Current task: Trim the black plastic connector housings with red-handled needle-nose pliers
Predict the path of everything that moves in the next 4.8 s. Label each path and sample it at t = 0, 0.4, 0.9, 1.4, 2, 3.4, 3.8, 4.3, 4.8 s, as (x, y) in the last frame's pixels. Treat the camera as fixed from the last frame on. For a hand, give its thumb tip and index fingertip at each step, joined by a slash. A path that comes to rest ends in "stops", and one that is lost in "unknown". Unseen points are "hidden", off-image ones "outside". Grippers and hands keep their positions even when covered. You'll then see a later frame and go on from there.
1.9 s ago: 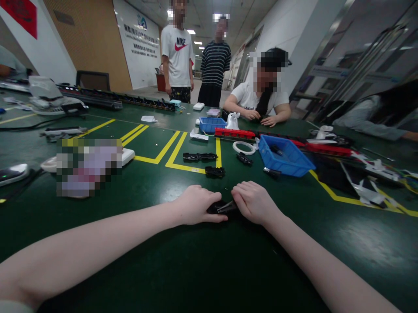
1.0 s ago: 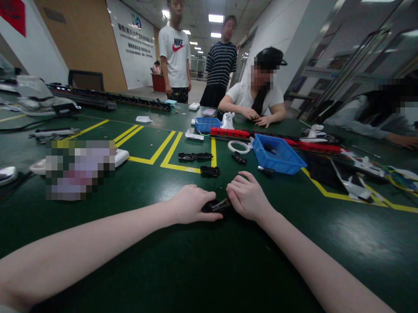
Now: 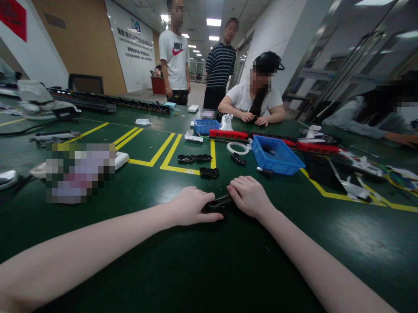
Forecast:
red-handled needle-nose pliers: (228, 197) (229, 196) (240, 199) (255, 204) (249, 219) (249, 224) (248, 224) (249, 220) (250, 219)
black plastic connector housing: (212, 207) (213, 206) (213, 205) (212, 205) (210, 210) (213, 219) stops
left hand: (223, 217)/(208, 208) (223, 216)/(209, 207) (223, 214)/(209, 207) (222, 213)/(213, 207) (223, 221)/(211, 211) (224, 233)/(212, 217) (222, 233)/(213, 216) (223, 230)/(213, 215) (224, 230)/(212, 215)
right hand: (228, 186)/(232, 195) (228, 185)/(230, 191) (240, 206)/(238, 181) (255, 213)/(258, 195) (250, 228)/(250, 208) (247, 232)/(250, 214) (254, 227)/(247, 215) (258, 219)/(249, 208) (257, 218)/(250, 205)

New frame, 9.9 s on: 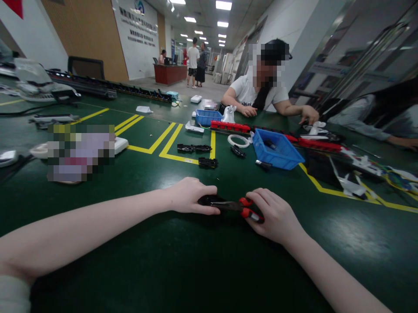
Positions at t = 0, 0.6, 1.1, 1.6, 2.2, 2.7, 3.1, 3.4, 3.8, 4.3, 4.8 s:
left hand: (220, 212)/(209, 201) (219, 212)/(210, 200) (219, 212)/(210, 200) (218, 221)/(205, 204) (217, 222)/(206, 203) (219, 219)/(208, 201) (221, 217)/(207, 199) (224, 213)/(205, 201) (223, 210)/(206, 200) (219, 208)/(208, 196) (218, 210)/(207, 198)
right hand: (247, 210)/(245, 198) (247, 212)/(243, 200) (246, 212)/(241, 200) (248, 216)/(243, 201) (247, 218)/(244, 201) (249, 217)/(247, 201) (247, 219)/(245, 204) (246, 218)/(245, 206) stops

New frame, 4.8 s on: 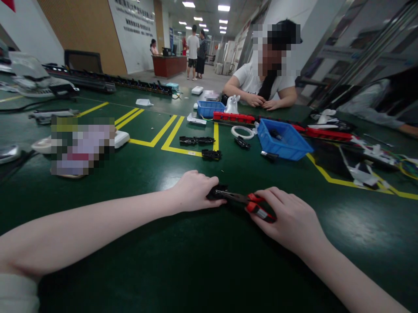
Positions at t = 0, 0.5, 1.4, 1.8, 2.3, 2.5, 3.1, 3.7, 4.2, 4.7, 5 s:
red-handled needle-nose pliers: (251, 203) (252, 203) (249, 209) (250, 208) (252, 208) (254, 209) (253, 208) (251, 210) stops
right hand: (252, 207)/(255, 195) (250, 211)/(254, 199) (250, 220)/(251, 203) (251, 219)/(250, 207) (254, 219)/(255, 207) (255, 219)/(256, 207) (253, 220)/(255, 204) (253, 222)/(255, 205) (254, 221)/(255, 205) (256, 225)/(253, 209) (258, 226)/(253, 209)

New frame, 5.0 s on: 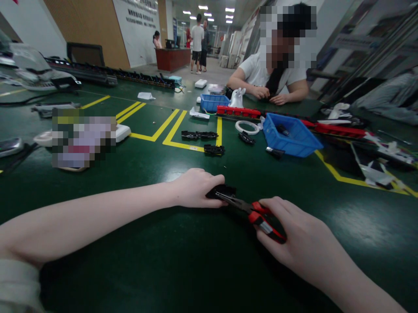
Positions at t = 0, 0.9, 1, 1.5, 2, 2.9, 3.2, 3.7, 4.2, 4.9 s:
red-handled needle-nose pliers: (255, 210) (261, 210) (261, 211) (264, 210) (259, 210) (262, 205) (254, 208) (258, 206) stops
right hand: (261, 224)/(257, 207) (271, 223)/(264, 203) (272, 224)/(263, 205) (274, 220)/(264, 203) (264, 220)/(256, 203) (264, 212)/(258, 195) (258, 216)/(251, 199) (261, 215)/(254, 199) stops

